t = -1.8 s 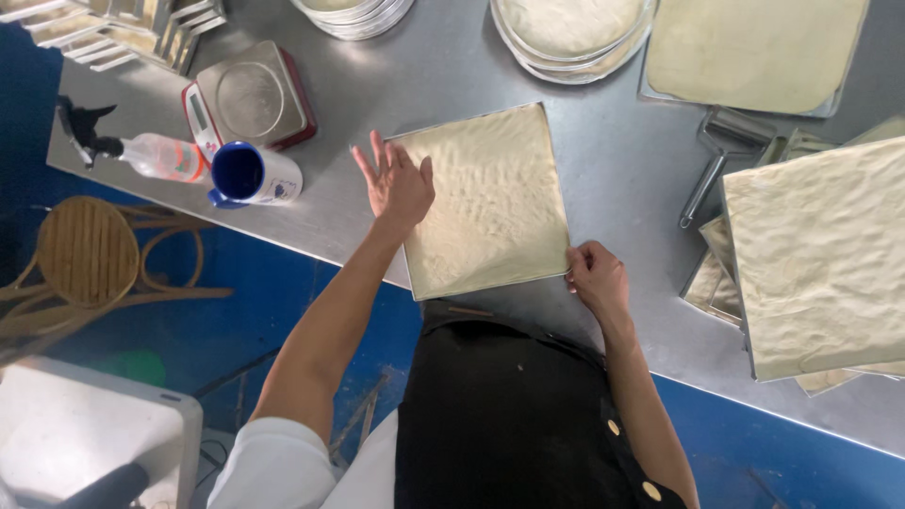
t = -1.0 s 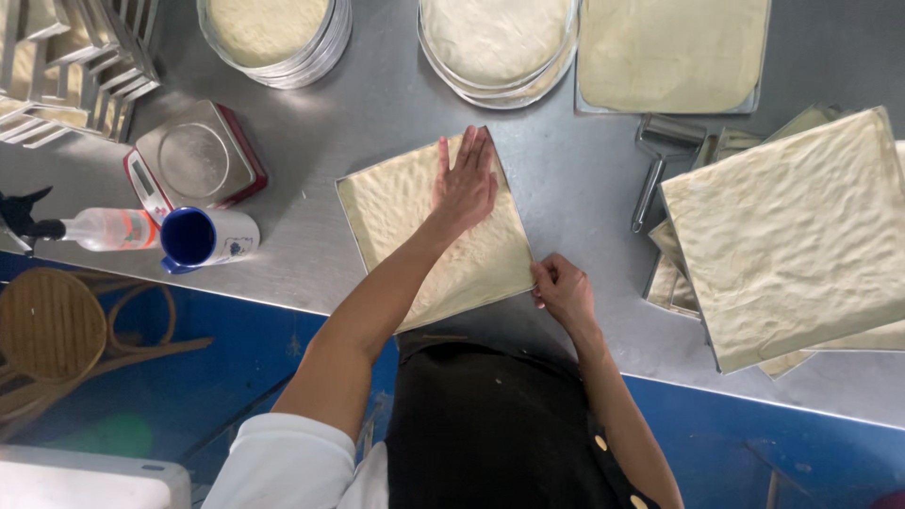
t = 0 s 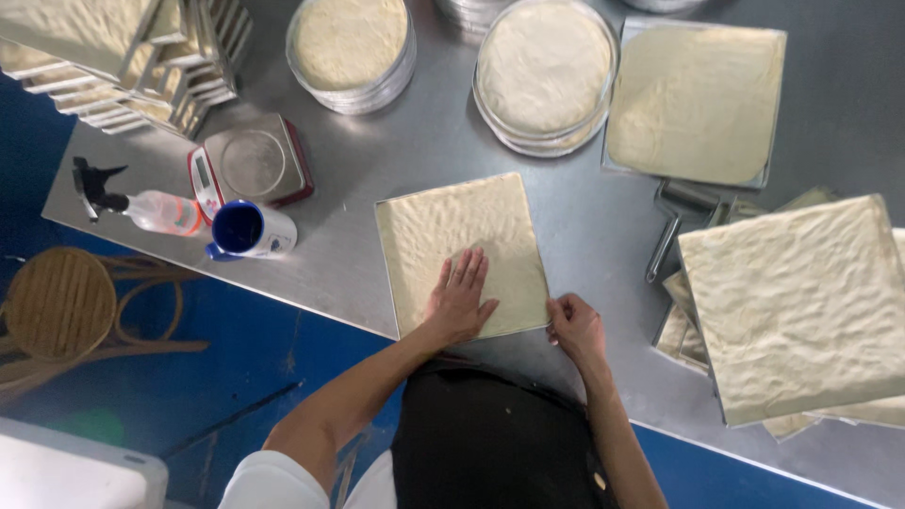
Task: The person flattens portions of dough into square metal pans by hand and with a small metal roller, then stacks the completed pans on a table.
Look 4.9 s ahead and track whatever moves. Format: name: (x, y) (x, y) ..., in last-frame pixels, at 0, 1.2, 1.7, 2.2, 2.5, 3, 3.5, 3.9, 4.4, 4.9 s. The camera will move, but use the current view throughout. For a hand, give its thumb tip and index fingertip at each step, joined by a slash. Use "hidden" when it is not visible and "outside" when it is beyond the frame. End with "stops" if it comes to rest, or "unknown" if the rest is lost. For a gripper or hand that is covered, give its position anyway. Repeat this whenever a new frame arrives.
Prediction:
square metal pan of dough: (462, 259) (453, 275) (446, 275) (548, 232) (774, 291) (803, 314) (814, 310) stops
square metal pan of dough: (694, 102) (694, 102) (694, 102) (694, 102) (694, 102) (694, 102) (694, 102) (695, 99) (777, 58) (507, 270)
left hand: (504, 288)/(489, 244) (448, 309)/(446, 271) (396, 290)/(375, 292) (406, 247)/(384, 220) (407, 250)/(383, 222) (409, 248)/(385, 220) (411, 249)/(387, 220) (412, 250)/(389, 221) (413, 249)/(389, 221) (406, 279)/(410, 250)
right hand: (552, 298)/(554, 311) (553, 308)/(556, 317) (514, 271)/(539, 246) (612, 283)/(636, 264) (870, 378)/(891, 364) (895, 386)/outside (601, 193)/(624, 185) (629, 156)/(617, 163) (775, 130)/(761, 146) (583, 316)/(587, 333)

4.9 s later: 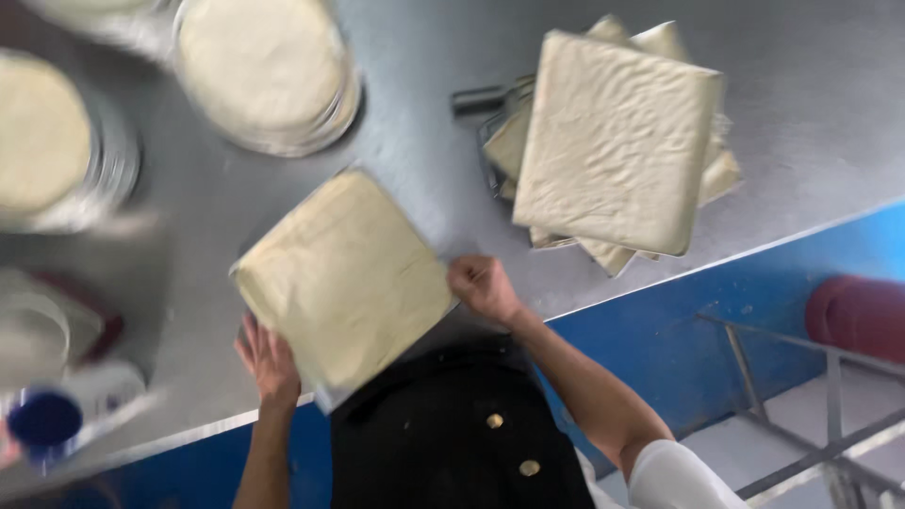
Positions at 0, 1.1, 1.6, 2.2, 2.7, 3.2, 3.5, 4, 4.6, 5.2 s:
square metal pan of dough: (348, 287) (333, 298) (332, 297) (331, 293) (331, 268) (350, 325) (350, 325) (352, 317) (359, 316) (364, 317)
left hand: (280, 343)/(266, 312) (297, 330)/(280, 308) (297, 327)/(274, 305) (299, 326)/(278, 305) (281, 330)/(268, 311) (292, 324)/(273, 302) (292, 327)/(274, 307) (293, 325)/(277, 304) (298, 323)/(283, 298) (311, 325)/(295, 300)
right hand: (455, 270)/(467, 282) (317, 342)/(295, 317) (297, 314)/(285, 294) (302, 297)/(299, 249) (336, 294)/(311, 273) (323, 338)/(305, 305) (312, 334)/(286, 304) (299, 307)/(279, 280) (313, 340)/(296, 304) (351, 380)/(330, 341)

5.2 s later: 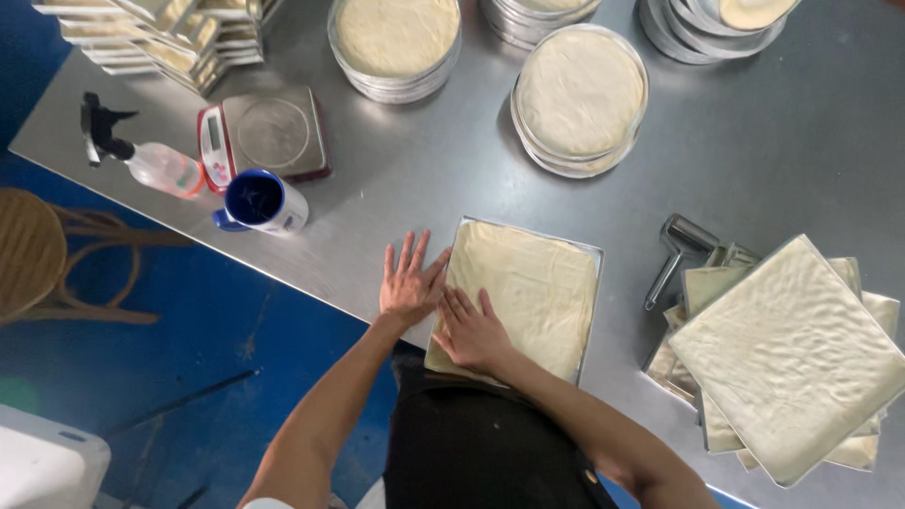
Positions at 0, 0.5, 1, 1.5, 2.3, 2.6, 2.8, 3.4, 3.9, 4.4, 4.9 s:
square metal pan of dough: (515, 307) (517, 293) (517, 301) (520, 284) (549, 273) (549, 278) (547, 275) (531, 279) (530, 274) (526, 259) (519, 279)
left hand: (445, 279)/(449, 253) (444, 271)/(448, 244) (449, 279)/(451, 251) (449, 275)/(450, 246) (451, 280)/(451, 256) (447, 276)/(455, 253) (446, 269)/(453, 247) (516, 285)/(515, 246) (524, 274)/(528, 238) (527, 246)/(526, 216) (528, 256)/(525, 219)
right hand: (438, 343)/(445, 302) (446, 304)/(447, 271) (463, 262)/(470, 231) (462, 241)/(466, 206) (468, 280)/(477, 250) (464, 274)/(479, 242) (459, 267)/(474, 236) (523, 271)/(537, 244) (522, 263)/(537, 233) (528, 235)/(535, 209) (537, 268)/(553, 245)

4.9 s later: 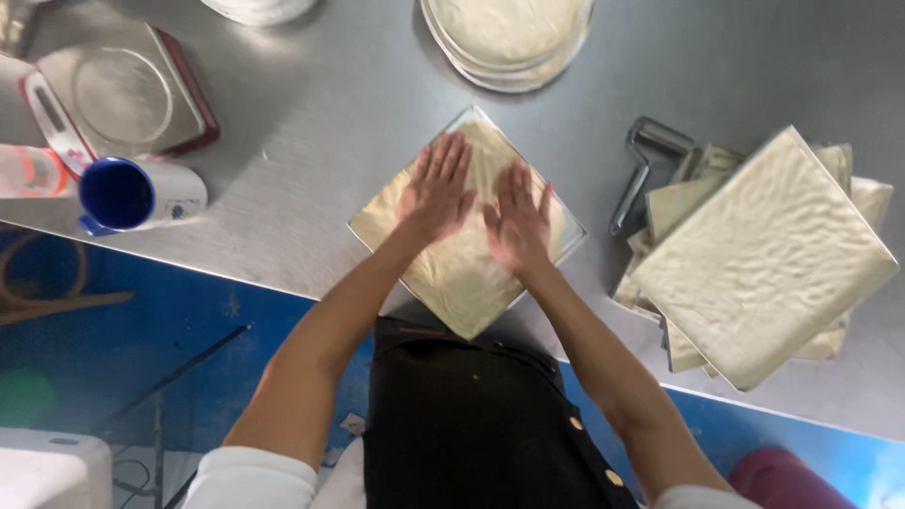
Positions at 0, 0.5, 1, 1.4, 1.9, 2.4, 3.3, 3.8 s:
square metal pan of dough: (468, 222) (468, 219) (469, 211) (482, 220) (491, 256) (492, 250) (517, 199) (529, 237)
left hand: (474, 196)/(465, 150) (469, 176)/(467, 134) (463, 148)/(465, 109) (412, 166)/(409, 166) (414, 205)/(413, 170) (411, 206)/(412, 169) (421, 217)/(387, 192) (436, 225)/(444, 198)
right hand: (485, 208)/(503, 175) (469, 169)/(483, 130) (464, 146)/(475, 108) (438, 185)/(441, 139) (414, 259)/(416, 217) (425, 210)/(426, 171) (449, 212)/(462, 170) (434, 251)/(448, 211)

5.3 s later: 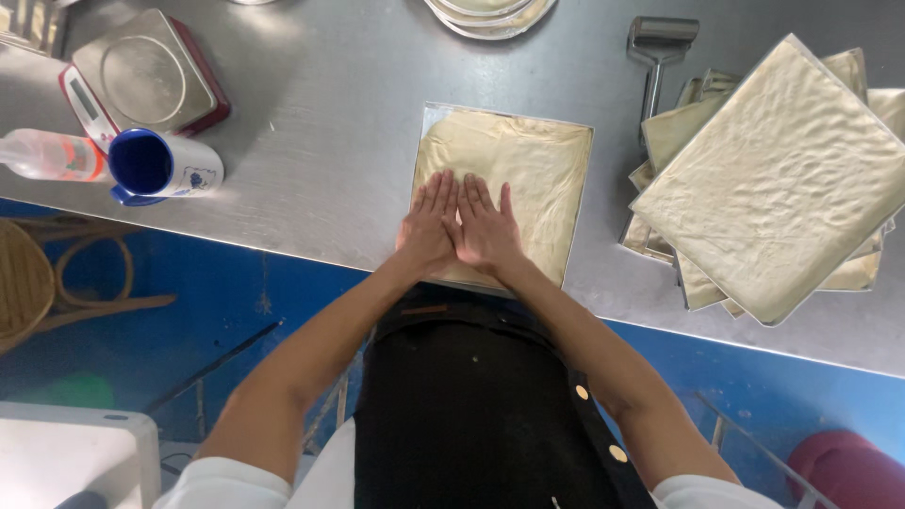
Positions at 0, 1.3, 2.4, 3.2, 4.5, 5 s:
left hand: (459, 224)/(454, 179) (423, 164)/(420, 136) (448, 228)/(443, 193) (452, 169)/(445, 133) (417, 153)/(418, 122) (415, 158)/(409, 143)
right hand: (447, 219)/(462, 185) (479, 166)/(496, 130) (447, 218)/(450, 182) (448, 155)/(449, 121) (427, 157)/(431, 116) (431, 140)/(430, 110)

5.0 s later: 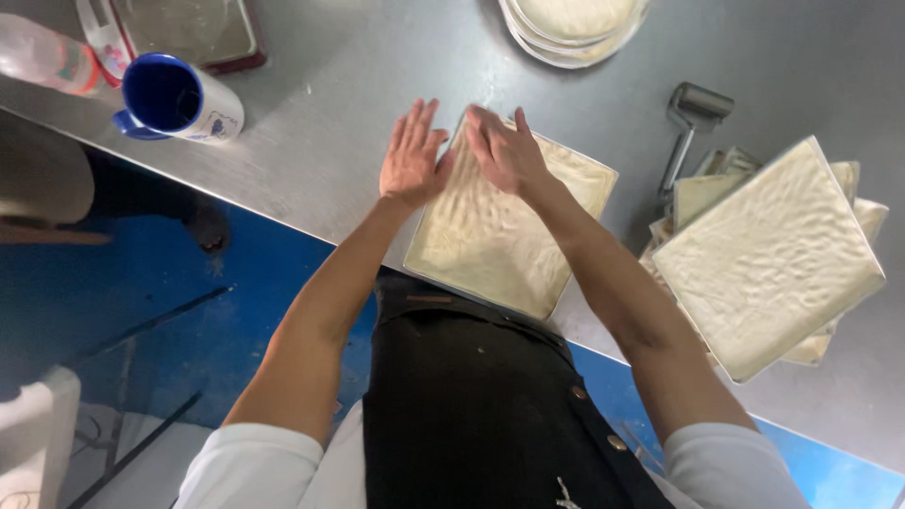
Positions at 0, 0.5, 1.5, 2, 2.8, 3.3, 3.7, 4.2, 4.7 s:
square metal pan of dough: (511, 212) (530, 185) (524, 204) (526, 204) (525, 203) (526, 205) (523, 221) (524, 204) (523, 201)
left hand: (450, 159)/(445, 142) (438, 206)/(433, 214) (470, 221)/(481, 178) (506, 187)/(499, 137) (502, 191)/(509, 142) (511, 176)/(514, 130) (509, 180)/(511, 139) (502, 174)/(504, 132) (515, 158)/(516, 116)
right hand: (473, 146)/(476, 115) (500, 178)/(512, 142) (471, 209)/(489, 174) (509, 180)/(535, 145) (507, 176)/(521, 141) (515, 161)/(527, 128) (507, 168)/(518, 125) (510, 144)/(519, 108) (519, 160)/(536, 130)

